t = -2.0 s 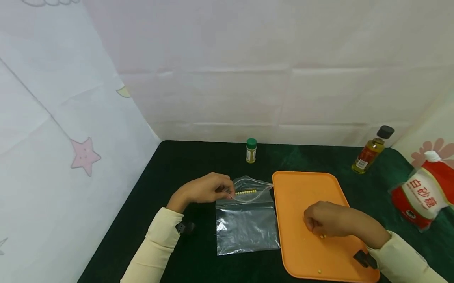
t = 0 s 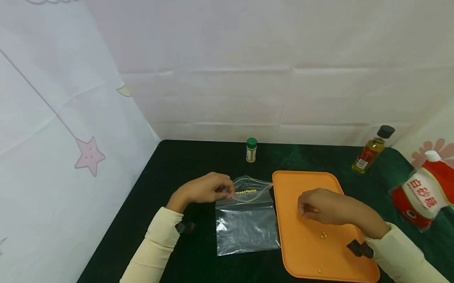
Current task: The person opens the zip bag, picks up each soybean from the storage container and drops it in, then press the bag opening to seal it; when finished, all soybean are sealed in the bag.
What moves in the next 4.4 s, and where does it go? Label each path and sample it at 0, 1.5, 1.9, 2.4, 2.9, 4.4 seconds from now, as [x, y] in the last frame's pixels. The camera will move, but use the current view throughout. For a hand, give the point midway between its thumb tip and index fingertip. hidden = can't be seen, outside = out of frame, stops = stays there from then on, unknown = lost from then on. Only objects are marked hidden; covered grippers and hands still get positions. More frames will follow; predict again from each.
soybean: hidden [313, 190] [303, 182] [289, 180] [265, 179] hidden
right hand: [295, 213] [308, 191] [299, 182] [285, 181] [261, 180] [315, 233]

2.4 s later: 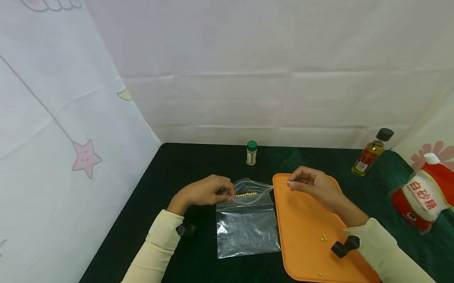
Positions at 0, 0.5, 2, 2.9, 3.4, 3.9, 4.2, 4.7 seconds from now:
soybean: [289, 182] [265, 181] hidden hidden hidden hidden hidden hidden
soybean: [324, 235] hidden [323, 234] [309, 223] [296, 199] [282, 193] [266, 185] hidden
right hand: [285, 183] [261, 182] [316, 235] [303, 222] [292, 198] [278, 192] [261, 186] [272, 191]

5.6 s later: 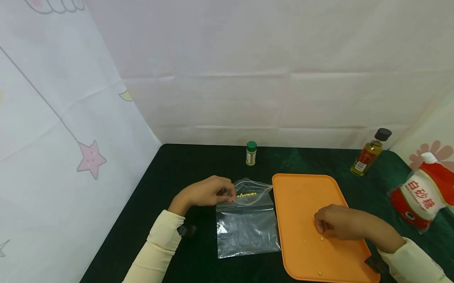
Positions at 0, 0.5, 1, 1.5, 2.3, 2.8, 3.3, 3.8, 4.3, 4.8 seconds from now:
soybean: [323, 233] [307, 216] [296, 200] [281, 189] [267, 182] hidden hidden hidden hidden hidden
soybean: [321, 238] [321, 238] [321, 238] [321, 238] [321, 238] [321, 238] [321, 238] [312, 228] [302, 212] [296, 207]
right hand: [317, 235] [302, 217] [293, 199] [277, 189] [264, 183] [299, 210] [313, 238] [307, 230] [298, 213] [292, 206]

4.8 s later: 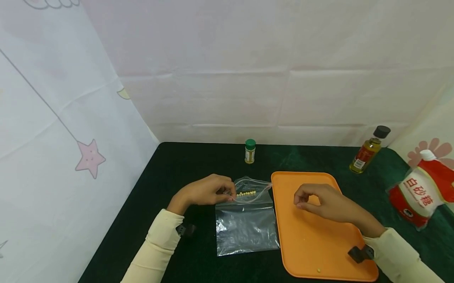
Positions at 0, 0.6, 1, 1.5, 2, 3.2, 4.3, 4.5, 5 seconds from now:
soybean: [296, 205] [281, 192] [269, 188] [261, 183] hidden hidden hidden hidden hidden
right hand: [292, 204] [277, 192] [266, 188] [256, 184] [275, 205] [310, 271] [296, 237] [292, 227] [284, 212]

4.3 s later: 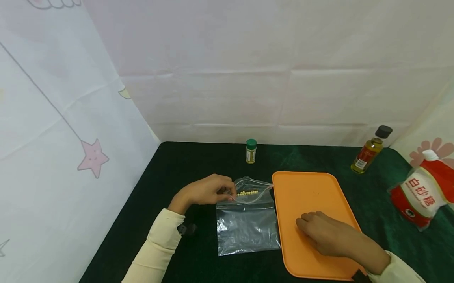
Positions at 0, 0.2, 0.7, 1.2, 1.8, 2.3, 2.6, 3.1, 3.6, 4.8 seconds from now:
right hand: [297, 237] [292, 227] [285, 212] [280, 205] [273, 200] [270, 199] [267, 197] [260, 194] [254, 193] [253, 183]

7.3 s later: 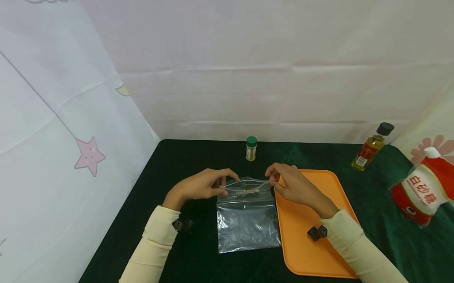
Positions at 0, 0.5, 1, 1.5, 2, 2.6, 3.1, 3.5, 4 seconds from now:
left hand: [227, 187] [217, 184] stops
right hand: [263, 180] [263, 179] [265, 181] [265, 182] [259, 179] [226, 183] [219, 185] stops

